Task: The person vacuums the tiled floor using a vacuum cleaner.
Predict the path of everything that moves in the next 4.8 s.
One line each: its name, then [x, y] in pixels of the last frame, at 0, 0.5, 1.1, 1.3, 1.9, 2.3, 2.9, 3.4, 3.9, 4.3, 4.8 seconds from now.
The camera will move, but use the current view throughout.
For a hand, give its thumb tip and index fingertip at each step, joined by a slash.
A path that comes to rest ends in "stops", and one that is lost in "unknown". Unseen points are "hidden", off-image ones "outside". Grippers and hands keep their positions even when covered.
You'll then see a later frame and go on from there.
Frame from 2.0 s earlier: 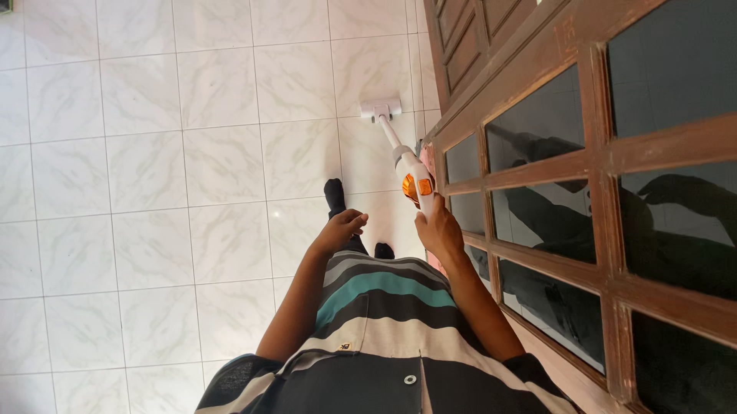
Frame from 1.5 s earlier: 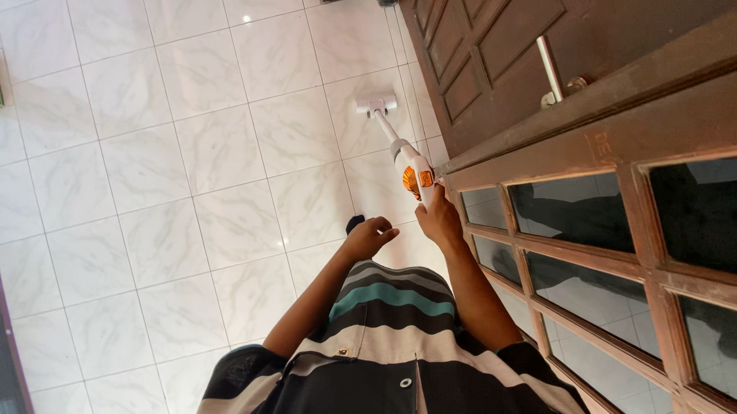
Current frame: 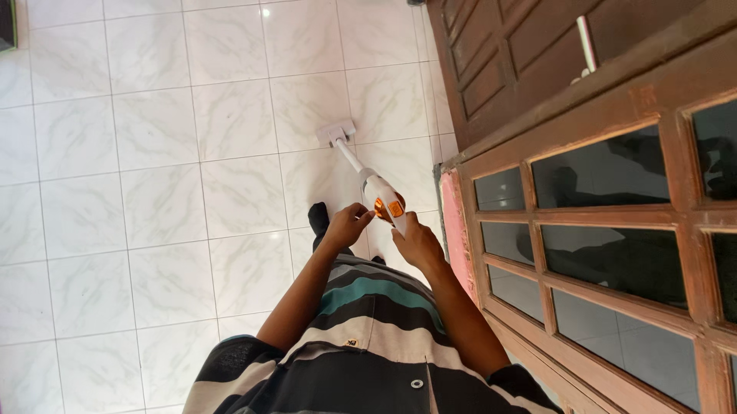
white and orange stick vacuum cleaner: [371, 183] [315, 94] [302, 111] [305, 159] [277, 162] [229, 96] [225, 121] [235, 162] [163, 110] [111, 101] [94, 116]
left hand: [373, 212]/[366, 214] [284, 180]/[285, 183] [269, 169]/[270, 172] [288, 181]/[286, 181] [264, 198]/[264, 199] [216, 181]/[216, 183] [221, 184]/[220, 186] [249, 204]/[246, 204] [183, 189]/[185, 191] [141, 190]/[147, 195] [133, 177]/[142, 183]
right hand: [394, 230]/[410, 218] [331, 136]/[347, 121] [326, 156]/[338, 140] [335, 205]/[348, 188] [312, 205]/[327, 191] [263, 139]/[279, 126] [262, 155]/[277, 141] [272, 190]/[289, 175] [202, 141]/[216, 126] [151, 125]/[169, 110] [140, 142]/[153, 125]

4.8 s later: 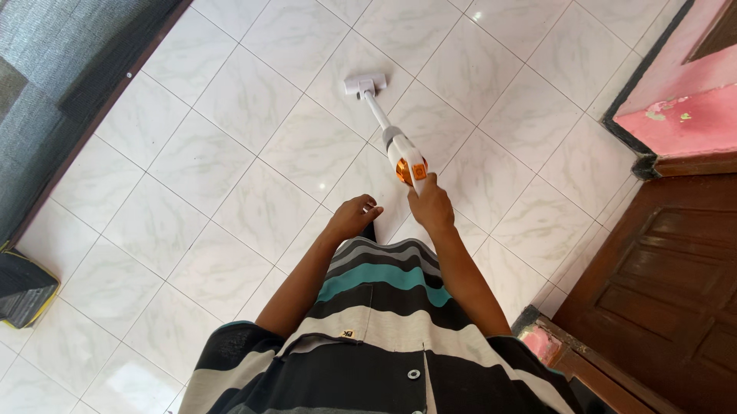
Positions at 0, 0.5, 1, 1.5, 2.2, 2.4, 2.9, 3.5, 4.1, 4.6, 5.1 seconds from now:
white and orange stick vacuum cleaner: [395, 140] [385, 141] [362, 69] outside outside outside outside outside outside outside [34, 21]
left hand: [380, 208]/[373, 207] [355, 191]/[349, 190] [358, 133]/[351, 134] [336, 74]/[331, 81] [248, 22]/[249, 33] [206, 19]/[209, 30] outside outside outside outside [59, 69]/[73, 66]
right hand: [411, 191]/[428, 182] [409, 187]/[426, 176] [383, 117]/[400, 109] [378, 28]/[394, 19] outside outside outside outside outside outside/[98, 3] [6, 69]/[43, 75]

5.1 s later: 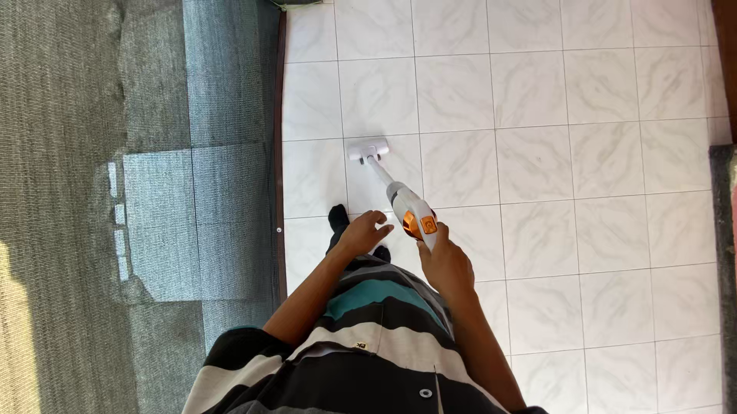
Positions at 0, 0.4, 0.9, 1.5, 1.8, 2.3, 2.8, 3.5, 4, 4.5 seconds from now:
white and orange stick vacuum cleaner: [400, 195] [373, 164] [338, 109] [306, 18] outside outside [340, 17] [385, 22] outside [435, 24]
left hand: [392, 227]/[383, 221] [354, 204]/[348, 202] [309, 150]/[307, 149] [302, 66]/[307, 73] [320, 21]/[315, 28] outside [341, 64]/[336, 79] [385, 76]/[378, 79] [427, 13]/[419, 24] [442, 72]/[430, 89]
right hand: [419, 244]/[439, 228] [385, 213]/[404, 205] [340, 150]/[363, 144] [285, 38]/[321, 44] outside/[356, 5] [424, 16]/[434, 32] [351, 52]/[367, 29] [407, 66]/[414, 48] [521, 64]/[522, 66] [469, 70]/[471, 53]

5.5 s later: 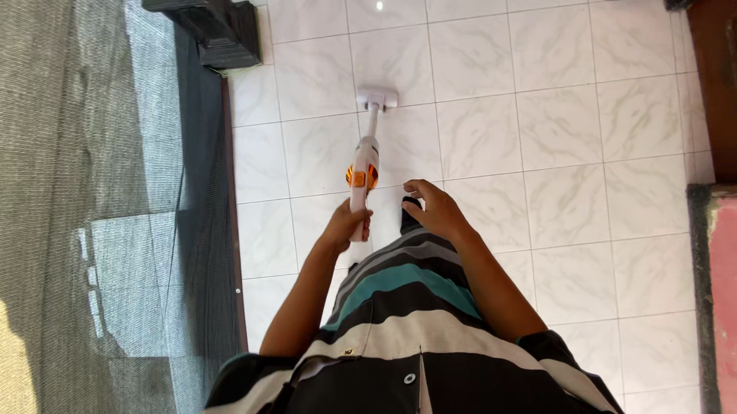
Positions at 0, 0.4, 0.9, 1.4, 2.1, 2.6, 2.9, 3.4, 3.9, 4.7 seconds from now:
white and orange stick vacuum cleaner: [367, 151] [393, 80] [408, 150] [427, 267] [483, 111] [491, 80] [512, 153] [543, 260] [572, 134] [592, 75]
left hand: [370, 212]/[366, 206] [402, 133]/[397, 137] [417, 209]/[409, 215] [446, 329]/[437, 310] [491, 163]/[477, 166] [496, 134]/[483, 142] [521, 205]/[506, 212] [580, 320]/[561, 306] [582, 193]/[566, 195] [597, 128]/[579, 138]
right hand: [404, 207]/[407, 187] [474, 188]/[476, 174] [434, 204]/[437, 179] [424, 269]/[417, 252] [555, 185]/[554, 169] [595, 178]/[590, 169] [546, 200]/[544, 179] [531, 263]/[522, 240] [634, 185]/[630, 167] [682, 159]/[680, 144]

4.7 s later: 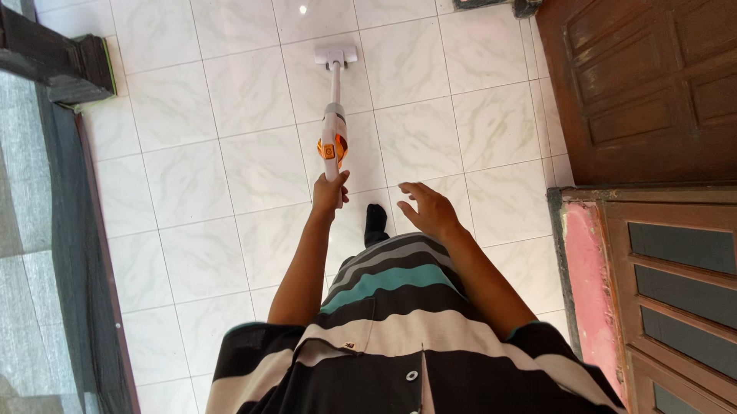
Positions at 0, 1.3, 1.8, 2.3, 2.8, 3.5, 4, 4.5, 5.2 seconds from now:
white and orange stick vacuum cleaner: [334, 120] [401, 160] [414, 79] [443, 173] [496, 292] [503, 150] [480, 67] [517, 143] [578, 223]
left hand: [347, 171]/[342, 179] [419, 212]/[408, 216] [435, 131]/[424, 140] [462, 230]/[454, 231] [540, 348]/[522, 339] [523, 201]/[508, 205] [497, 124]/[486, 134] [533, 201]/[520, 209] [620, 275]/[602, 273]
right hand: [400, 204]/[402, 187] [468, 213]/[473, 184] [523, 177]/[527, 154] [479, 221]/[474, 192] [494, 292]/[484, 272] [557, 188]/[552, 173] [617, 141]/[614, 129] [565, 192]/[557, 172] [577, 237]/[567, 213]

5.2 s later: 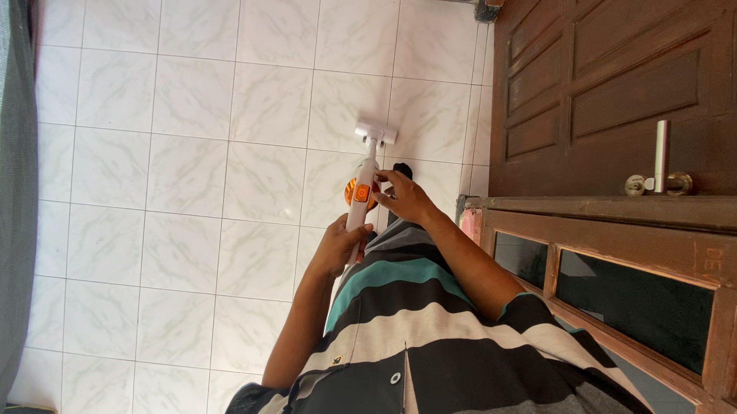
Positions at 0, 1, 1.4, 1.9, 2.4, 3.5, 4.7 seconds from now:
white and orange stick vacuum cleaner: [366, 174] [420, 6] [425, 5] outside outside outside outside
left hand: [371, 224]/[368, 225] [426, 55]/[415, 71] [439, 49]/[429, 66] [441, 11]/[439, 23] outside outside outside
right hand: [374, 195]/[376, 171] [483, 99]/[483, 92] [475, 76]/[474, 68] [448, 54]/[449, 57] outside outside outside

